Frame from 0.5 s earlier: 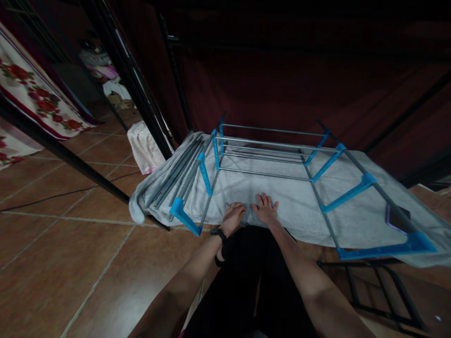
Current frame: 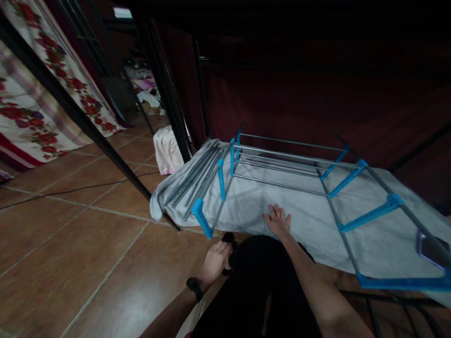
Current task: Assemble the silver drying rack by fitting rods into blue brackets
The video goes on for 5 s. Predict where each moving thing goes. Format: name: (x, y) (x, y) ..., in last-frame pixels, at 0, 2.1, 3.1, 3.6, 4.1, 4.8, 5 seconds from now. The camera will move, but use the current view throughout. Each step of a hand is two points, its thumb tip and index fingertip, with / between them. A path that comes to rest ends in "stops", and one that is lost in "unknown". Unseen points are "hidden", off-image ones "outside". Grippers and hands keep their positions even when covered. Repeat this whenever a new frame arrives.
silver metal rod: hidden (202, 185) hidden hidden (274, 220) (273, 192) (271, 190)
left hand: (230, 252)/(231, 254) (189, 215)/(190, 218) unknown
right hand: (266, 214)/(270, 206) (266, 217)/(270, 208) (275, 218)/(273, 209) (290, 216)/(287, 212) (301, 210)/(297, 206) (291, 188)/(288, 187) (290, 185)/(287, 185)

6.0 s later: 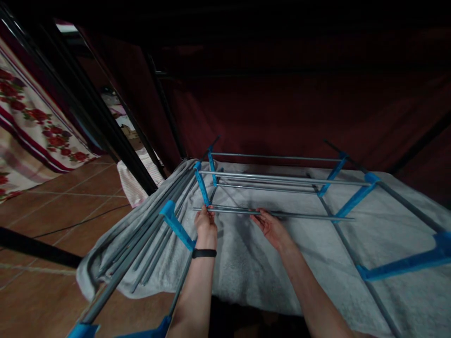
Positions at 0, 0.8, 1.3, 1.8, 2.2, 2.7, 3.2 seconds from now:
silver metal rod: (268, 213) (270, 205) (274, 206) (276, 204) (277, 203) (279, 203) (271, 200)
left hand: (205, 208)/(206, 208) (222, 198)/(221, 197) (221, 198)/(219, 197) (223, 198)/(221, 199) (221, 198)/(222, 198) (225, 198)/(223, 198) (225, 198)/(224, 196)
right hand: (261, 213)/(261, 212) (265, 206)/(267, 205) (265, 206)/(269, 206) (264, 204)/(267, 202) (265, 203)/(267, 201) (267, 202)/(267, 201) (301, 199)/(299, 201)

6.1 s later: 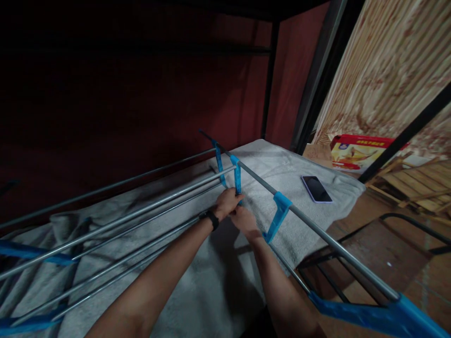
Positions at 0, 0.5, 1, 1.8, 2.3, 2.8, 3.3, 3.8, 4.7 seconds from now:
right hand: (233, 213)/(235, 213) (242, 198)/(239, 190) (241, 198)/(237, 196) stops

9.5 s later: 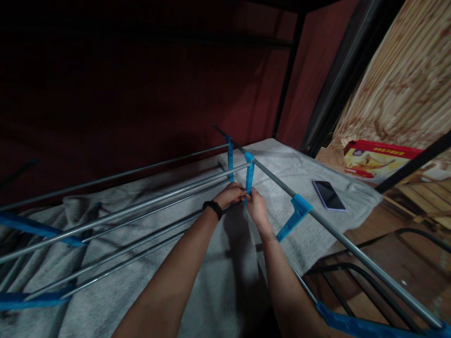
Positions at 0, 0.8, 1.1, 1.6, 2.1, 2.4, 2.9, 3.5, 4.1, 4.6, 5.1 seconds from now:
silver metal rod: (156, 234) (157, 234) (156, 235) (156, 233) (157, 234) (158, 234) (157, 234) (158, 233) (158, 233) (159, 231) (176, 228)

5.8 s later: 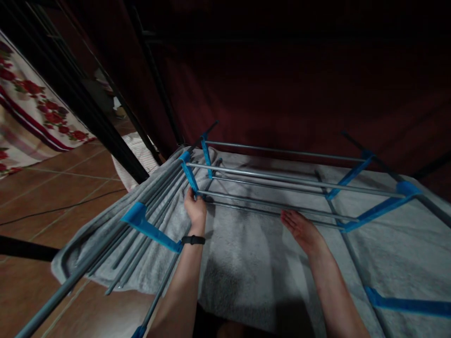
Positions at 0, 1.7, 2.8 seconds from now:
right hand: (292, 213)/(291, 213) (284, 209)/(288, 210) (284, 207)/(286, 212)

